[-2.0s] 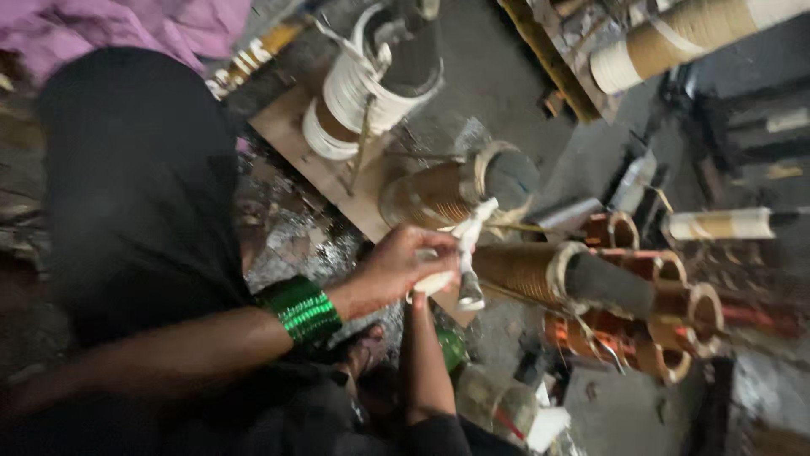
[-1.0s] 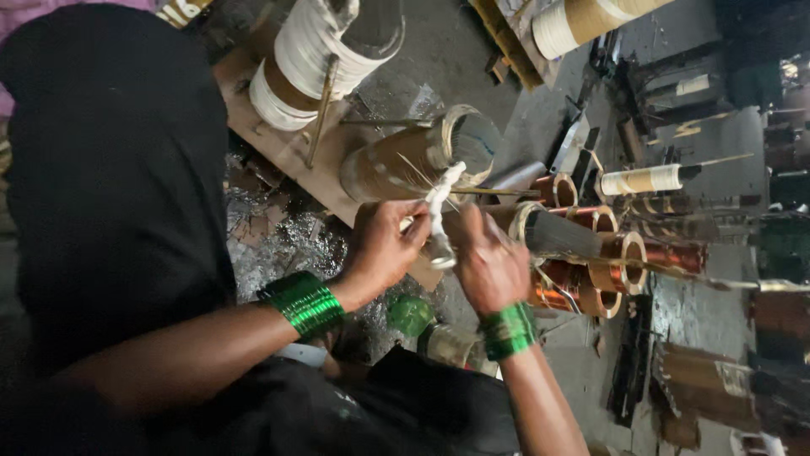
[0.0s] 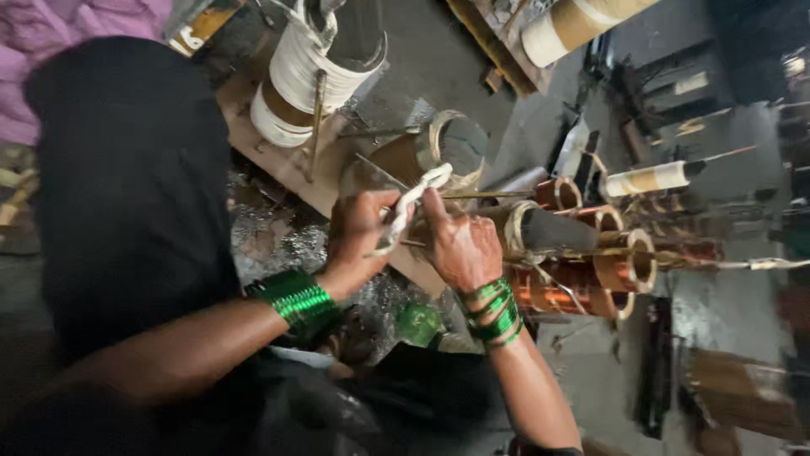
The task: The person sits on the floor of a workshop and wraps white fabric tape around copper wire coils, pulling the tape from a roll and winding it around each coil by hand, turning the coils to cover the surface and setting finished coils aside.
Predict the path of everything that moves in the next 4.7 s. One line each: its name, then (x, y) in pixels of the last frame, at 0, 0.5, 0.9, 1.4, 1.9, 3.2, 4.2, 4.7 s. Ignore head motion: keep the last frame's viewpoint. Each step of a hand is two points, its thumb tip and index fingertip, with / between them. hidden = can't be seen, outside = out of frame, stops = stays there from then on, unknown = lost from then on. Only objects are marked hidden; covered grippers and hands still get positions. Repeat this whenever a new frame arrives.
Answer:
steel knife: (390, 177) (410, 194) (383, 176) (435, 244) (396, 215) hidden hidden hidden
white-taped coil lead with metal lug: (408, 206) (410, 209) (410, 204) (419, 201) (580, 110) (538, 119) stops
left hand: (409, 213)/(403, 217) (414, 209)/(398, 219) (408, 209)/(403, 212) (402, 201)/(421, 172) (537, 128)/(523, 121) (428, 161)/(420, 121) unknown
right hand: (452, 240)/(444, 203) (447, 239)/(439, 201) (434, 241)/(430, 203) (434, 282)/(435, 270) (392, 206)/(411, 198) (496, 177)/(573, 177) unknown

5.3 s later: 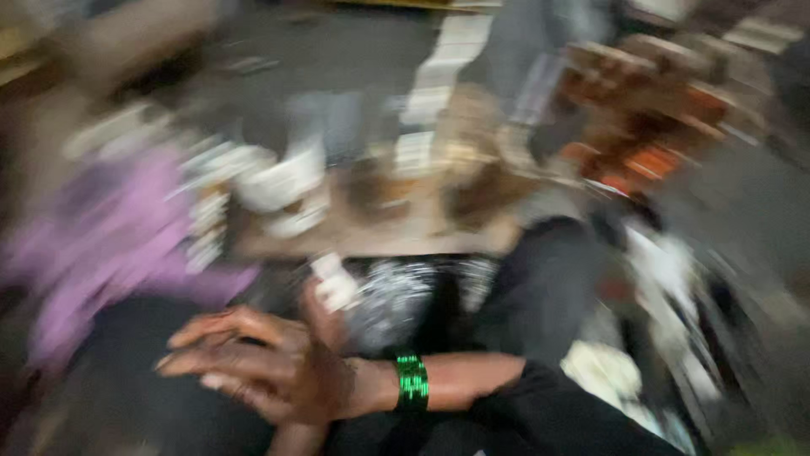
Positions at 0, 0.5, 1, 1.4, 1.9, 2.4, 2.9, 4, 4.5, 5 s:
white fabric tape roll: (335, 285) (460, 328) (529, 304) (593, 314) (639, 336) (590, 335) (591, 348) (558, 302) (560, 282) (566, 260)
thin brass-coloured rod lead: (488, 165) (488, 165) (488, 165) (488, 165) (488, 165) (488, 165) (488, 165) (407, 216) stops
left hand: (265, 318)/(250, 301) (457, 291)/(443, 254) (465, 304)/(460, 301) (477, 311)/(482, 307) (513, 342)/(510, 342) (475, 308)/(464, 318) (429, 328)/(415, 328) (416, 216)/(418, 225) (495, 287)/(499, 297) outside
right hand: (211, 389)/(184, 374) (455, 329)/(455, 298) (527, 314)/(536, 292) (595, 322)/(608, 301) (641, 351)/(648, 331) (592, 348)/(605, 331) (591, 356)/(594, 336) (554, 310)/(559, 293) (558, 292)/(570, 272) outside

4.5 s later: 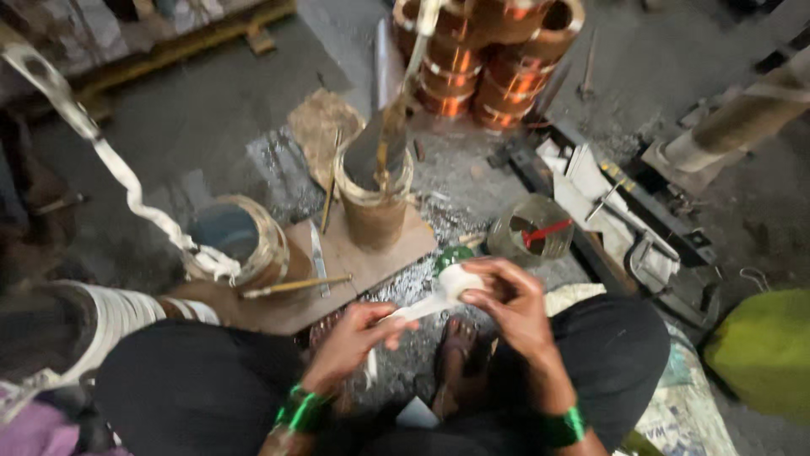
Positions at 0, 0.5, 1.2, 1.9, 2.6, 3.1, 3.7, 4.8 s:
white fabric tape roll: (461, 284) (449, 266) (428, 236) (422, 235) (439, 246) (444, 257) (446, 254) (438, 285)
left hand: (404, 322)/(416, 324) outside (373, 178)/(374, 169) (358, 176)/(353, 179) (383, 167)/(374, 167) (379, 171)/(379, 162) (369, 196)/(374, 183) (383, 197)/(371, 200)
right hand: (464, 296)/(465, 269) outside (422, 243)/(434, 221) (419, 238)/(426, 218) (434, 252)/(444, 233) (441, 259)/(451, 243) (442, 258)/(452, 241) (435, 289)/(437, 270)

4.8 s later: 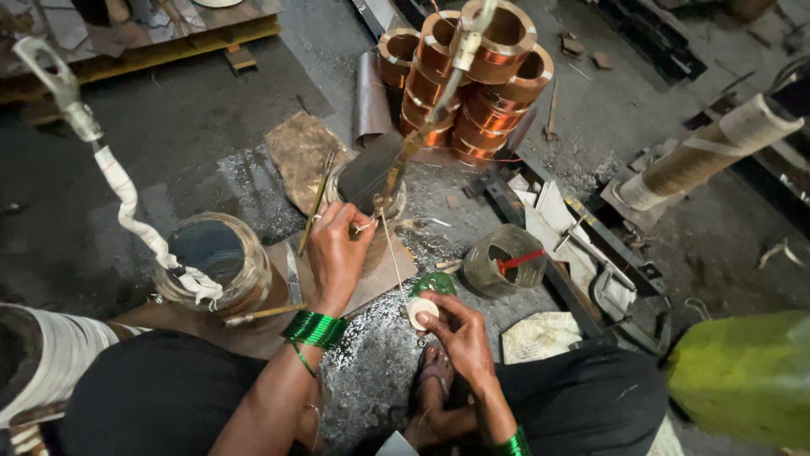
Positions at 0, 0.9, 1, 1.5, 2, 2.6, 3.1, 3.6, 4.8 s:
white fabric tape roll: (421, 313) (432, 312) (428, 313) (429, 312) (426, 315) (427, 321) (368, 315) (348, 291) (327, 200)
left hand: (371, 223)/(360, 226) (371, 226)/(368, 224) (372, 226)/(369, 222) (372, 226)/(369, 221) (375, 223)/(365, 220) (382, 219)/(370, 221) (342, 262)/(337, 240) (341, 289)/(348, 289) (319, 208)/(314, 193)
right hand: (419, 317)/(420, 298) (431, 316)/(431, 297) (428, 317)/(428, 298) (428, 317)/(427, 298) (427, 320)/(425, 302) (423, 325)/(422, 307) (366, 317)/(363, 298) (371, 295)/(363, 280) (338, 214)/(306, 157)

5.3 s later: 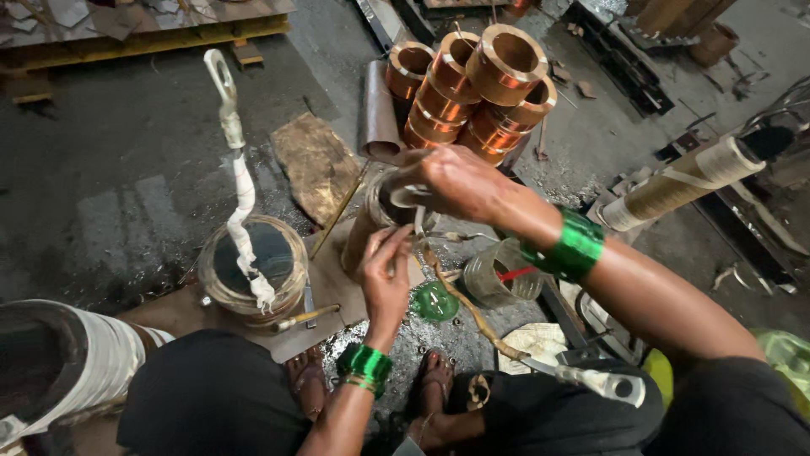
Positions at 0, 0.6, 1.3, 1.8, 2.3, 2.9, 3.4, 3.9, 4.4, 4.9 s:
white fabric tape roll: (408, 194) (467, 277) (390, 239) (435, 224) (458, 277) (388, 249) (466, 257) (403, 270) (461, 265) (406, 275)
left hand: (404, 246)/(409, 229) (402, 252)/(418, 227) (399, 243)/(384, 225) (402, 240)/(405, 225) (404, 266)/(420, 236) (396, 257)/(379, 238) (422, 273)/(419, 254) (405, 283)/(391, 261) (440, 293)/(432, 278) (409, 288)/(396, 266)
right hand: (410, 199)/(392, 183) (464, 287)/(465, 263) (453, 248)/(441, 216) (434, 238)/(419, 216) (456, 292)/(462, 265) (442, 246)/(428, 215) (465, 278)/(460, 250) (464, 259)/(463, 227) (464, 291)/(465, 265) (446, 266)/(441, 234)

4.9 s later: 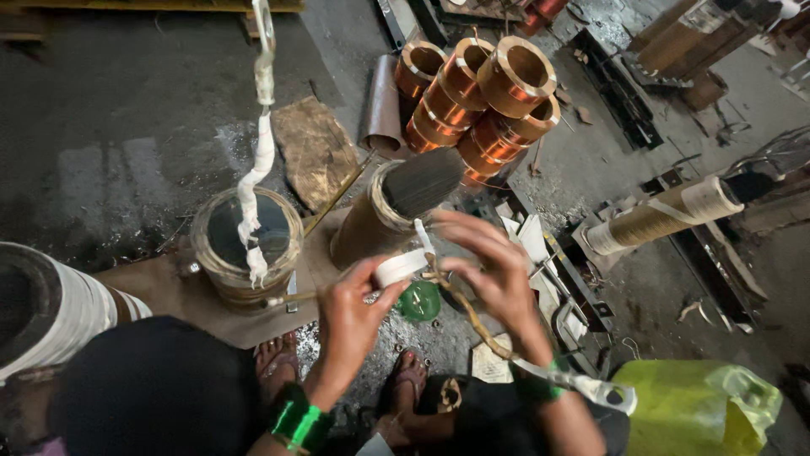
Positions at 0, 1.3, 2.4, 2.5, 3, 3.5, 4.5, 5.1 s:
white fabric tape roll: (400, 269) (463, 263) (441, 312) (426, 317) (460, 259) (405, 306) (435, 276) (434, 334)
left hand: (402, 281)/(391, 258) (411, 283)/(402, 253) (448, 335)/(447, 311) (420, 333)/(425, 313) (429, 289)/(411, 251) (404, 321)/(397, 301) (442, 289)/(426, 258) (432, 348)/(434, 325)
right hand: (443, 264)/(441, 231) (465, 277)/(474, 254) (447, 333)/(460, 311) (436, 336)/(440, 319) (465, 272)/(470, 246) (473, 293)/(469, 276) (451, 301)/(441, 258) (481, 330)/(476, 317)

